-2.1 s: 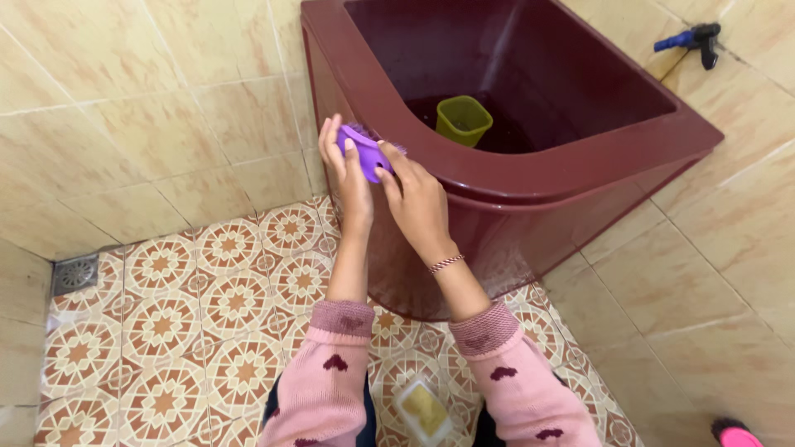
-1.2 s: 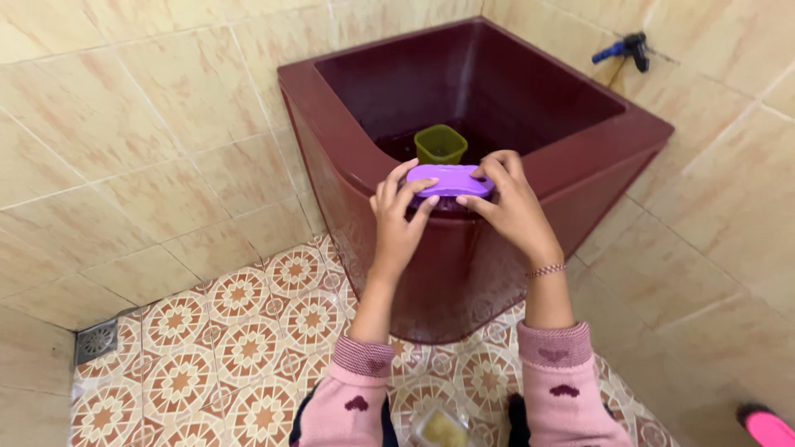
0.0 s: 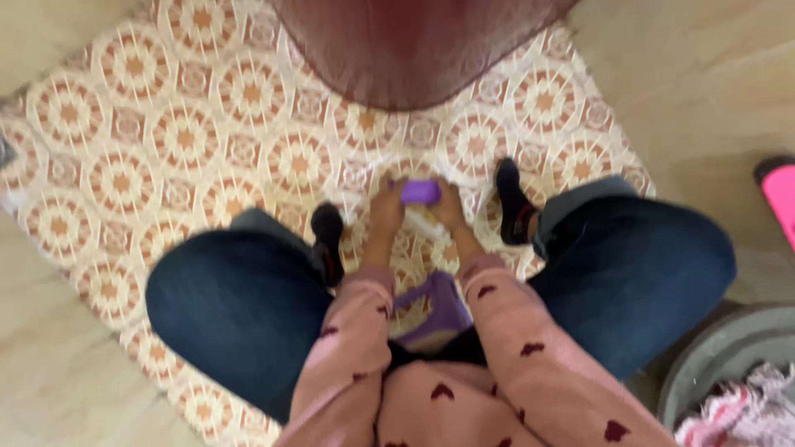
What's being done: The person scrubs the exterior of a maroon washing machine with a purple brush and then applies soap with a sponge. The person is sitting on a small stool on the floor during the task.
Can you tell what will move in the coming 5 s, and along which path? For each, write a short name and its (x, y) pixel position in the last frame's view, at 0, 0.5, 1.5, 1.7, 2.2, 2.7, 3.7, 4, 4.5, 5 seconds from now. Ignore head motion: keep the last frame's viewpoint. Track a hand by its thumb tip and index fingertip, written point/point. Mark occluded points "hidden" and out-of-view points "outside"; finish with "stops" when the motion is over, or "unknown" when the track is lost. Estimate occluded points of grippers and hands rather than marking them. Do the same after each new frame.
purple scrub brush: (419, 191) (404, 170) stops
yellow and blue sponge: (422, 216) (422, 216) (417, 196) (423, 197) (417, 200) (417, 201) (427, 201) (430, 194) stops
left hand: (402, 197)/(407, 173) (390, 171)/(383, 138) (408, 181)/(413, 164) (418, 191)/(408, 162) (417, 187)/(409, 168) (408, 191)/(410, 174) (430, 191)/(430, 186) (433, 205)/(433, 187) (425, 203)/(427, 188) (419, 199)/(425, 193)
right hand: (421, 199)/(424, 174) (408, 168)/(419, 138) (427, 189)/(429, 187) (426, 193)/(437, 185) (414, 203)/(432, 197) (424, 202)/(429, 187) (439, 193)/(441, 189) (435, 203)/(433, 187) stops

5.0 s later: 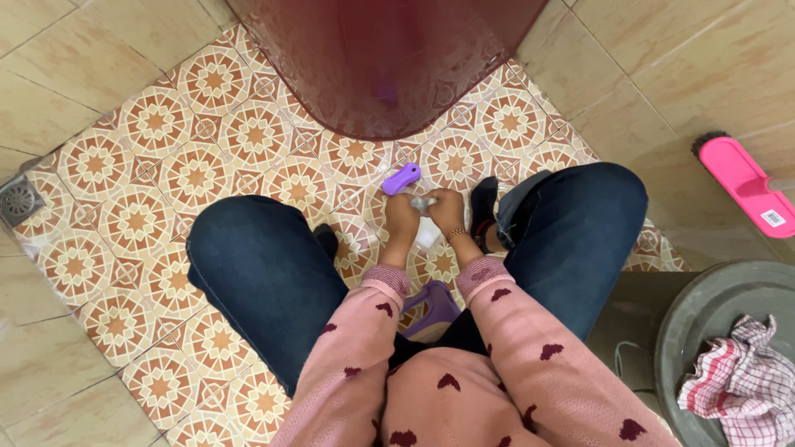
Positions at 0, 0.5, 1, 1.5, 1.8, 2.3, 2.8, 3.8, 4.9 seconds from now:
yellow and blue sponge: (424, 202) (422, 202) (419, 121) outside outside outside outside outside outside
left hand: (411, 205)/(417, 199) (415, 202)/(418, 196) (408, 127)/(411, 105) outside outside outside outside outside outside
right hand: (429, 206)/(423, 195) (427, 204)/(420, 195) (424, 127)/(422, 111) outside outside outside outside outside outside

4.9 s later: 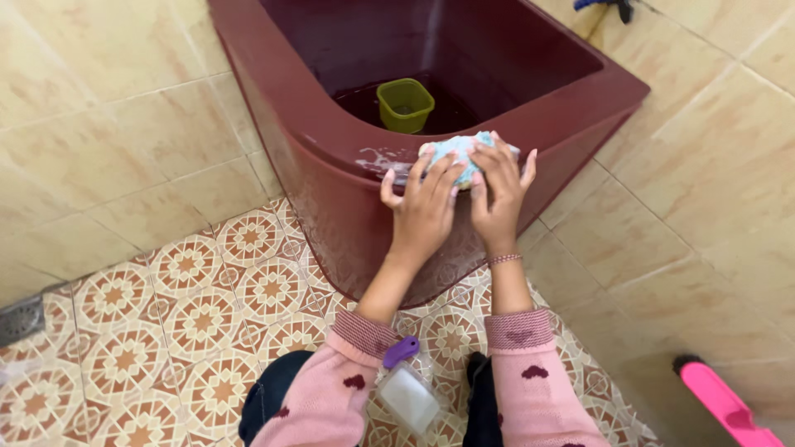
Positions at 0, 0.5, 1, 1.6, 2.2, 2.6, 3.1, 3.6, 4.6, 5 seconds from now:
yellow and blue sponge: (458, 158) (329, 131) (298, 123) (459, 166) (529, 137) (533, 151) (498, 201) (466, 229) (498, 208) (525, 172)
left hand: (453, 187)/(462, 162) (318, 155)/(323, 131) (298, 152)/(294, 126) (435, 208)/(450, 178) (520, 180)/(529, 149) (505, 191)/(525, 166) (460, 244)/(483, 218) (441, 266)/(453, 245) (469, 254)/(481, 224) (486, 232)/(507, 191)
right hand: (475, 171)/(470, 157) (334, 152)/(340, 135) (306, 146)/(308, 126) (471, 193)/(470, 177) (545, 163)/(545, 144) (543, 178)/(547, 164) (505, 213)/(503, 194) (480, 223)/(477, 217) (500, 221)/(510, 203) (526, 189)/(539, 169)

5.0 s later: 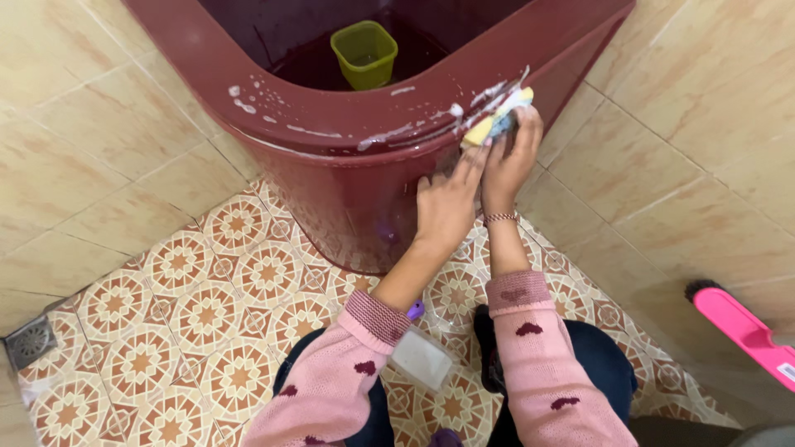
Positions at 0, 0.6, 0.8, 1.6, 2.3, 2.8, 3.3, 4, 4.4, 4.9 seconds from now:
yellow and blue sponge: (499, 115) (459, 200) (451, 209) (423, 209) (399, 195) (379, 206) (333, 184) (321, 176) (309, 154) (297, 154)
left hand: (464, 190)/(481, 142) (434, 240)/(445, 213) (427, 248)/(439, 221) (411, 259)/(410, 217) (407, 252)/(388, 208) (389, 258)/(372, 214) (354, 239)/(333, 190) (356, 222)/(324, 182) (346, 211)/(315, 167) (314, 190)/(279, 160)
right hand: (504, 135)/(515, 110) (466, 206)/(473, 194) (459, 215)/(465, 204) (434, 219)/(435, 201) (410, 207)/(412, 204) (390, 219)/(393, 218) (344, 206)/(345, 203) (329, 189)/(333, 184) (326, 178)/(318, 164) (318, 172)/(298, 154)

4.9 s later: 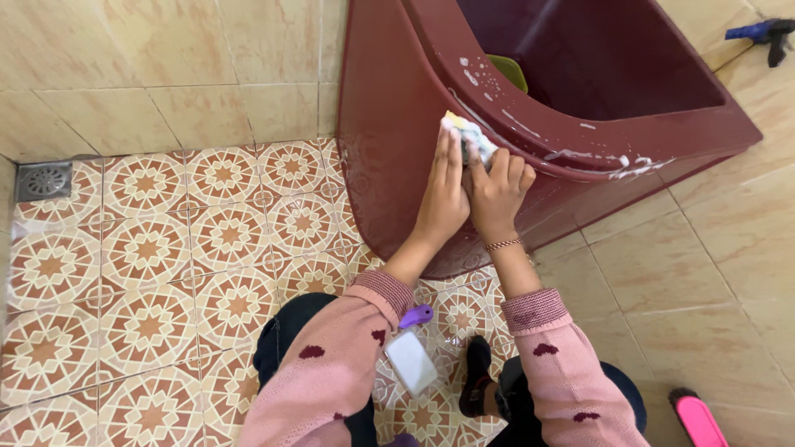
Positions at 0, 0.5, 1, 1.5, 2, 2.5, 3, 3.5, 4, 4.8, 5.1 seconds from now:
yellow and blue sponge: (468, 137) (448, 173) (409, 224) (426, 216) (497, 198) (442, 245) (496, 231) (500, 239) (483, 249) (548, 226) (502, 249)
left hand: (460, 173)/(453, 134) (446, 204)/(441, 166) (424, 241)/(405, 217) (435, 237)/(425, 210) (476, 221)/(482, 196) (425, 266)/(433, 246) (475, 245)/(487, 231) (480, 258)/(490, 242) (468, 266)/(472, 256) (516, 254)/(533, 234) (476, 278)/(486, 257)
right hand: (475, 160)/(471, 137) (457, 197)/(455, 185) (420, 244)/(420, 237) (439, 233)/(436, 224) (508, 212)/(510, 203) (456, 262)/(453, 254) (506, 247)/(506, 241) (511, 258)/(506, 245) (492, 264)/(490, 255) (541, 240)/(543, 233) (499, 260)/(499, 254)

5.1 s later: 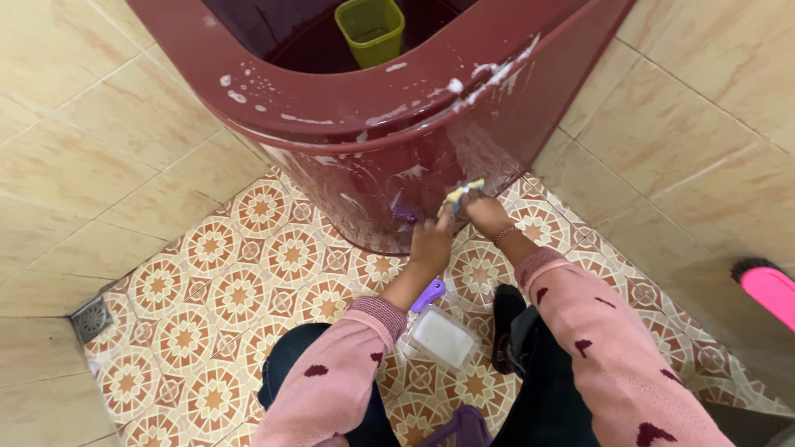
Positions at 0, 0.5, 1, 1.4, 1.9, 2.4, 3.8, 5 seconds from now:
yellow and blue sponge: (463, 195) (414, 221) (373, 222) (370, 187) (302, 165) (321, 202) (369, 198) (372, 124)
left hand: (446, 239)/(448, 213) (417, 255)/(413, 230) (379, 257)/(371, 225) (363, 213)/(355, 190) (300, 197)/(280, 167) (323, 222)/(321, 204) (392, 241)/(357, 200) (389, 184)/(348, 136)
right hand: (469, 205)/(468, 198) (422, 236)/(424, 229) (388, 239)/(387, 231) (381, 196)/(389, 196) (325, 191)/(300, 172) (335, 227)/(327, 214) (378, 216)/(357, 207) (375, 164)/(367, 142)

